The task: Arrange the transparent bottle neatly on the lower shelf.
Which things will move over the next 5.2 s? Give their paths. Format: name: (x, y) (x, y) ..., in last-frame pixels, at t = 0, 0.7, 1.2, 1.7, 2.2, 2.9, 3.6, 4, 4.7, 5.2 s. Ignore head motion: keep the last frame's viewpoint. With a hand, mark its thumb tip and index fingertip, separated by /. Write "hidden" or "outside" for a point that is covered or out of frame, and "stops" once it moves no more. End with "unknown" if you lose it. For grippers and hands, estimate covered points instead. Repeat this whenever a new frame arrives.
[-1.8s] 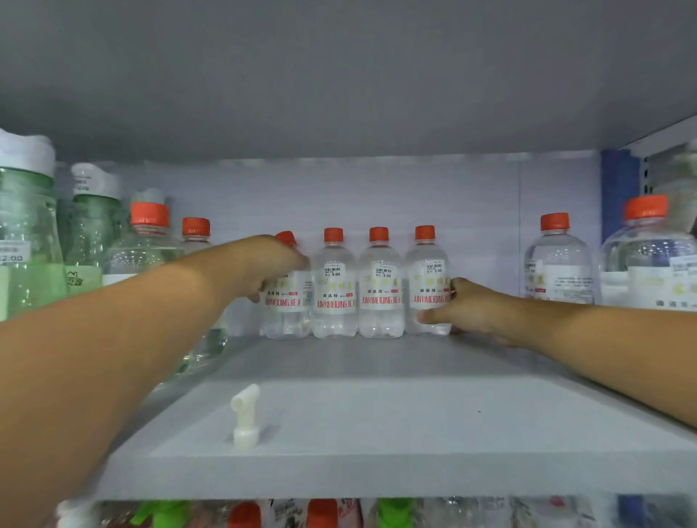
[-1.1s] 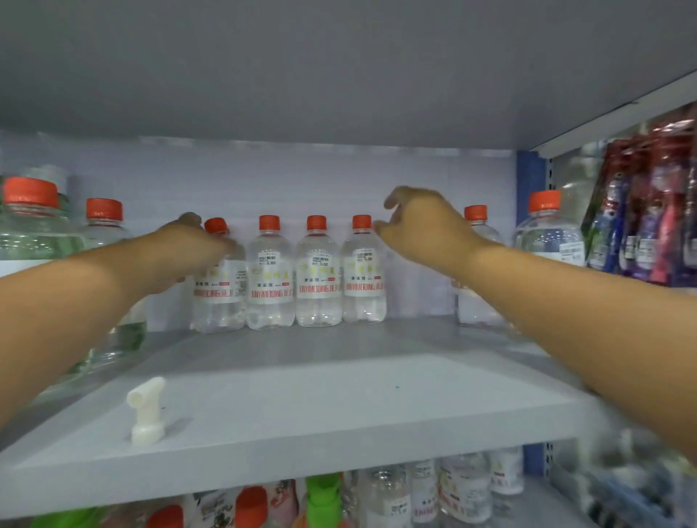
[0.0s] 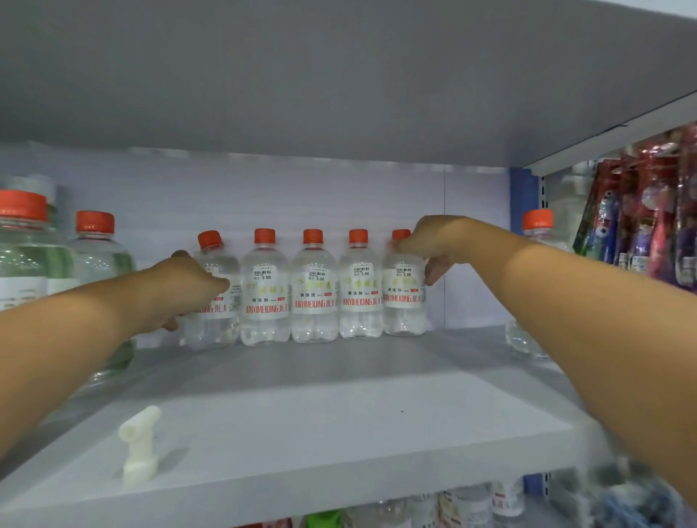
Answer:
clear bottle with red cap: (538, 272) (538, 272) (538, 272) (538, 272) (483, 287) (441, 285) (440, 284) (441, 285) (442, 285) (433, 280)
left hand: (226, 284)/(199, 276) (221, 276)/(193, 248) (217, 273)/(188, 250) (222, 276)/(187, 247) (215, 293)/(180, 263) (218, 297)/(179, 261) (226, 304)/(198, 296) (221, 301)/(202, 297) (228, 296)/(201, 297) outside
right hand: (387, 248)/(411, 259) (385, 289)/(401, 266) (383, 259)/(397, 255) (488, 202)/(526, 198) (452, 284)/(480, 273) (439, 319)/(446, 292) (426, 307)/(433, 297) (425, 308)/(429, 295) (425, 308)/(434, 297) (343, 268)/(369, 274)

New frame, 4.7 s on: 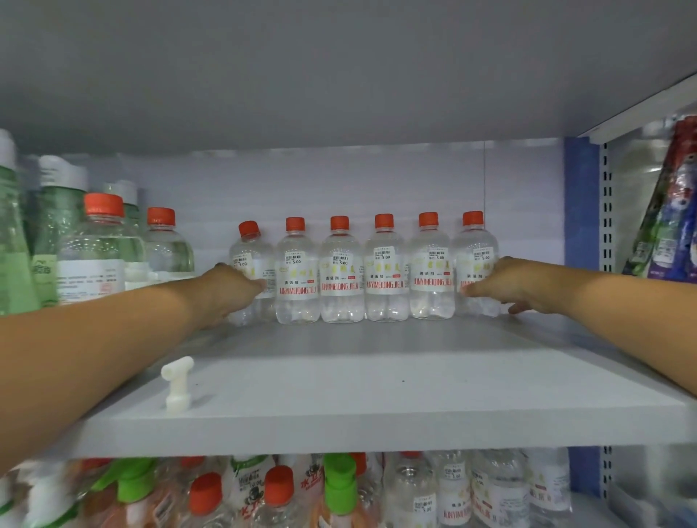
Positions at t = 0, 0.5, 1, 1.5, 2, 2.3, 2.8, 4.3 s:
clear bottle with red cap: (101, 272) (101, 272) (98, 279) (151, 284) (233, 278) (235, 278) (226, 276) (233, 276)
clear bottle with red cap: (166, 267) (166, 267) (170, 278) (321, 258) (318, 277) (301, 277) (285, 275) (286, 275)
left hand: (268, 278)/(248, 279) (29, 165)/(53, 162) (121, 269)/(78, 217) (169, 275)/(147, 227) (242, 274)/(230, 233) (246, 274)/(227, 235) (247, 278)/(237, 268) (240, 314)/(227, 292)
right hand: (458, 291)/(471, 280) (365, 250)/(392, 256) (123, 225)/(148, 238) (292, 187)/(312, 202) (294, 227)/(325, 226) (279, 301)/(314, 239) (255, 297)/(300, 231) (256, 316)/(299, 285)

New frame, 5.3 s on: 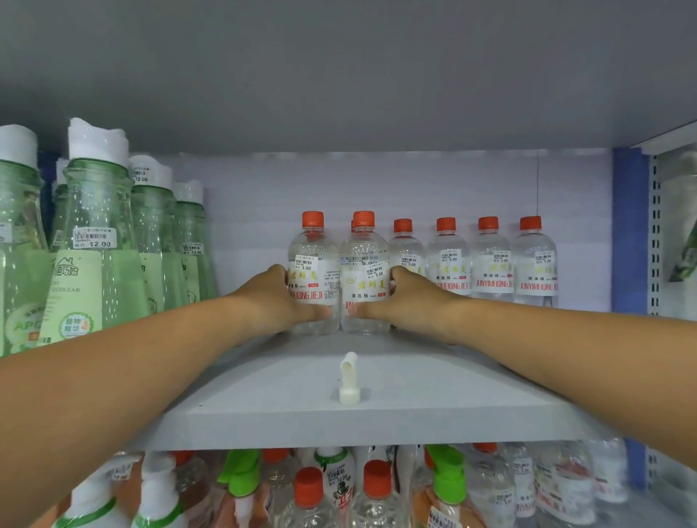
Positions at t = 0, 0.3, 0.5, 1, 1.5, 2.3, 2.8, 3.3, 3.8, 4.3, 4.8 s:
pink soap bottle with green pump: (243, 499) (243, 499) (243, 499) (243, 499) outside outside outside outside outside outside outside
pink soap bottle with green pump: (448, 495) (448, 495) (448, 495) (448, 495) outside outside outside outside outside outside outside
left hand: (333, 311)/(301, 289) (326, 311)/(302, 288) (329, 302)/(302, 278) (230, 359)/(215, 284) outside outside outside outside outside outside outside
right hand: (348, 311)/(370, 286) (350, 307)/(368, 291) (348, 304)/(374, 290) (537, 313)/(521, 288) outside outside outside outside outside outside outside

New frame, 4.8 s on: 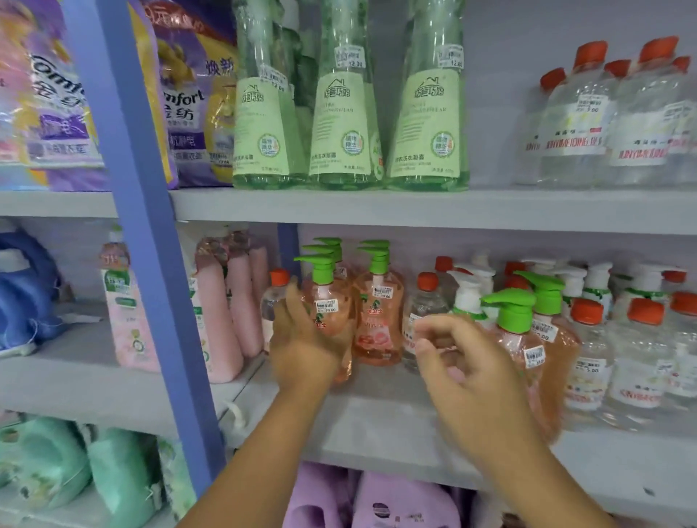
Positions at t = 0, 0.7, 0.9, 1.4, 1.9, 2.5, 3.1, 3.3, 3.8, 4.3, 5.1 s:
pink soap bottle with green pump: (521, 365) (521, 365) (521, 365) (389, 372) (385, 329) (379, 322) stops
pink soap bottle with green pump: (553, 348) (553, 348) (553, 348) (553, 348) (553, 348) (553, 348) (553, 348) (528, 357) (673, 403) (426, 375) (309, 338)
clear bottle with red cap: (277, 310) (277, 310) (277, 310) (277, 310) (277, 310) (281, 313) (271, 356) (385, 379) (517, 377) (530, 358) (530, 358)
left hand: (358, 321)/(297, 285) (350, 348)/(296, 287) (348, 339)/(301, 292) (338, 362)/(296, 332) (340, 351)/(299, 316) (278, 301)/(263, 301) (285, 329)/(257, 293) (410, 355)/(377, 315) (549, 364)/(506, 330) (437, 427)/(405, 345) (317, 371)/(299, 327)
right hand: (415, 344)/(408, 334) (365, 283)/(350, 280) (492, 332)/(521, 301) (337, 383)/(409, 337) (377, 368)/(408, 325) (387, 365)/(404, 323) (537, 346)/(549, 325) (512, 347)/(553, 314) (679, 386)/(677, 332) (423, 373)/(433, 319) (493, 321)/(485, 306)

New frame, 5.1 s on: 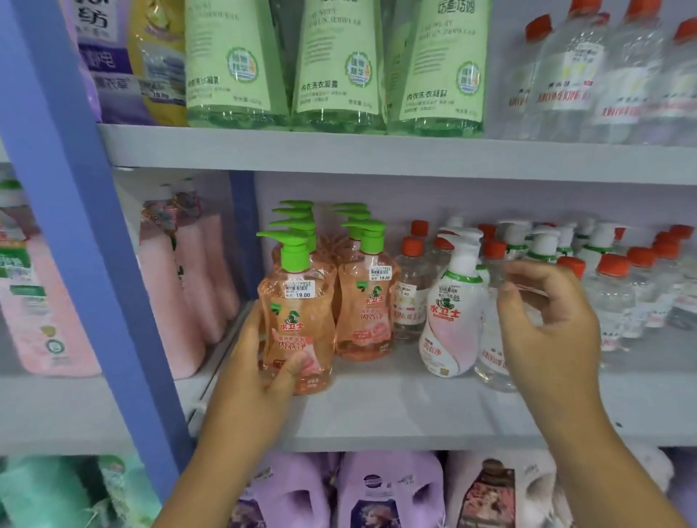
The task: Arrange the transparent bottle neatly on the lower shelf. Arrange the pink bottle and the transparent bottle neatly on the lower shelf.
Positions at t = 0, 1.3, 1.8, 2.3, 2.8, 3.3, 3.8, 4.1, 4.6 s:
pink soap bottle with green pump: (296, 318) (268, 317) stops
clear bottle with red cap: (495, 318) (485, 352) (513, 380) outside outside (687, 88) (667, 88) stops
clear bottle with red cap: (570, 283) (625, 348) outside outside outside outside outside outside outside
left hand: (308, 354)/(282, 306) (578, 371)/(541, 316) (625, 423)/(599, 348) outside outside outside outside outside outside
right hand: (505, 285)/(502, 270) (614, 311)/(596, 300) (669, 417)/(692, 355) outside outside outside outside outside outside

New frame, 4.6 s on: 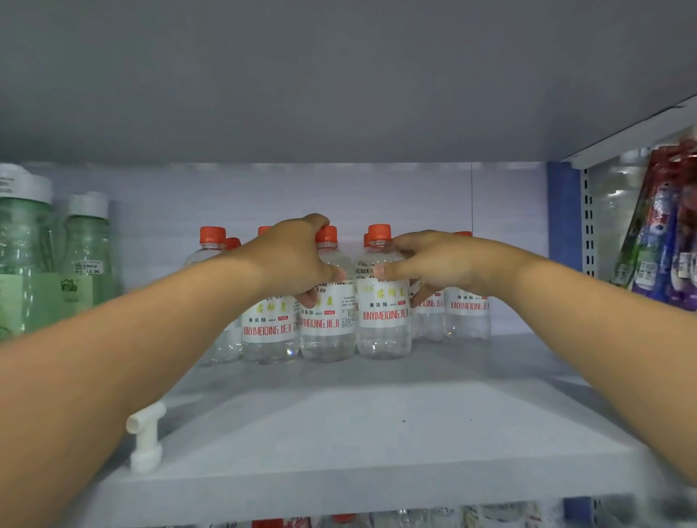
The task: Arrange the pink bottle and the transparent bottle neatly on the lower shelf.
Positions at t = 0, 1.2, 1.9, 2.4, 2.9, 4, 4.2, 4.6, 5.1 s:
clear bottle with red cap: (212, 299) (210, 298) (209, 298) (210, 285) stops
clear bottle with red cap: outside outside outside outside outside (563, 234) (508, 298) (467, 296) (445, 293)
clear bottle with red cap: outside outside outside outside outside outside (586, 295) (524, 293) (498, 291)
left hand: (343, 272)/(328, 219) (230, 278)/(211, 263) (231, 288)/(215, 261) (184, 201)/(146, 182) outside outside/(532, 220) (605, 308)/(536, 293) (534, 278)/(443, 190) (469, 267)/(448, 237)
right hand: (373, 271)/(374, 253) (341, 196)/(355, 184) (353, 214)/(370, 202) (393, 190)/(411, 169) outside/(336, 489) outside/(695, 242) (561, 290)/(569, 292) (517, 273)/(517, 259) (496, 266)/(479, 233)

